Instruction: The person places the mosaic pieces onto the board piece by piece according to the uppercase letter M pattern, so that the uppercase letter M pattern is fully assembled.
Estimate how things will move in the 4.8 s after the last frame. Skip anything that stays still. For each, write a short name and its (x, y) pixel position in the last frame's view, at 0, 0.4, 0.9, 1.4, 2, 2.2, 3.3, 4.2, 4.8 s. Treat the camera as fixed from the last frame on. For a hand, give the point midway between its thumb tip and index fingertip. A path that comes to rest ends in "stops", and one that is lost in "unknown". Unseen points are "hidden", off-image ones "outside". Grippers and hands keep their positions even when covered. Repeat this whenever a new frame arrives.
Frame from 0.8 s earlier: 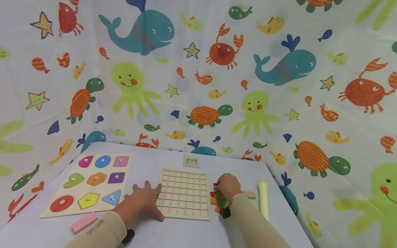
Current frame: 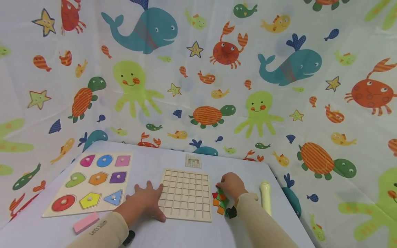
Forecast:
red quarter-circle mosaic piece: (218, 186) (218, 186) (213, 184) (199, 181) (178, 183) (173, 181) (172, 184) stops
right hand: (216, 188) (215, 191) (210, 188) (195, 185) (174, 186) (169, 186) (168, 187) (217, 202) (223, 221)

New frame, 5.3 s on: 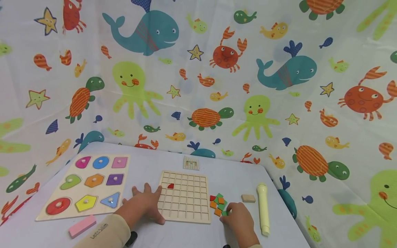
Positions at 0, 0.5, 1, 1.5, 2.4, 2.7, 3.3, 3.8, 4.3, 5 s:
green square mosaic piece: (225, 214) (225, 213) (216, 200) (193, 191) (175, 188) (176, 187) stops
right hand: (221, 219) (220, 218) (210, 207) (188, 196) (172, 189) (172, 189) (173, 191) (172, 195) (201, 199) (217, 204)

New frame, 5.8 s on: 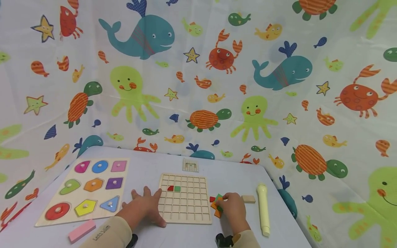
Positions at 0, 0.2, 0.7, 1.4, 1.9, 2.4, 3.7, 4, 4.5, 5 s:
orange square mosaic piece: (220, 200) (217, 196) (203, 192) (198, 200) (197, 200) (192, 195) (183, 188) stops
right hand: (216, 203) (212, 200) (198, 197) (194, 203) (194, 204) (188, 198) (179, 191) (178, 192) (166, 196) (182, 204)

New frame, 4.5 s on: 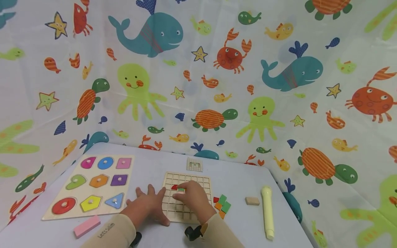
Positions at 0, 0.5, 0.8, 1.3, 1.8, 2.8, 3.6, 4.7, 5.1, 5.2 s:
green square mosaic piece: (223, 198) (223, 198) (223, 198) (223, 196) (224, 193) (213, 187) (195, 188) stops
right hand: (171, 195) (187, 203) (215, 199) (222, 198) (220, 195) (208, 191) (191, 191) (190, 188) (192, 187) (193, 187)

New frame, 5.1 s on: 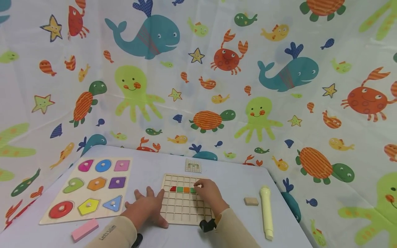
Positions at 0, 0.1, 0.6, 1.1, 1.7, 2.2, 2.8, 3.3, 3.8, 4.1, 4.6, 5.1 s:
red quarter-circle mosaic piece: (215, 201) (215, 201) (215, 201) (215, 201) (215, 197) (215, 193) (215, 192) (208, 188) (202, 188) (200, 188) stops
right hand: (190, 188) (192, 188) (215, 195) (212, 201) (213, 197) (211, 195) (210, 197) (202, 193) (196, 193) (194, 193) (194, 190) (197, 195)

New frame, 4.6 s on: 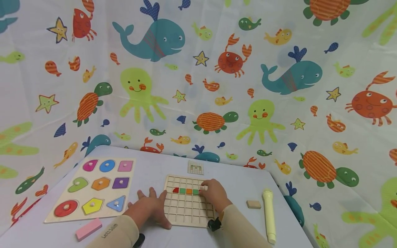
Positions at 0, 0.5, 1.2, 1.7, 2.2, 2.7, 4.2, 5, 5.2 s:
green square mosaic piece: hidden hidden hidden hidden hidden hidden (229, 204) (223, 196) (219, 195)
right hand: (196, 192) (199, 197) (202, 203) (193, 198) (202, 200) (223, 204) (225, 206) (221, 200) (216, 200)

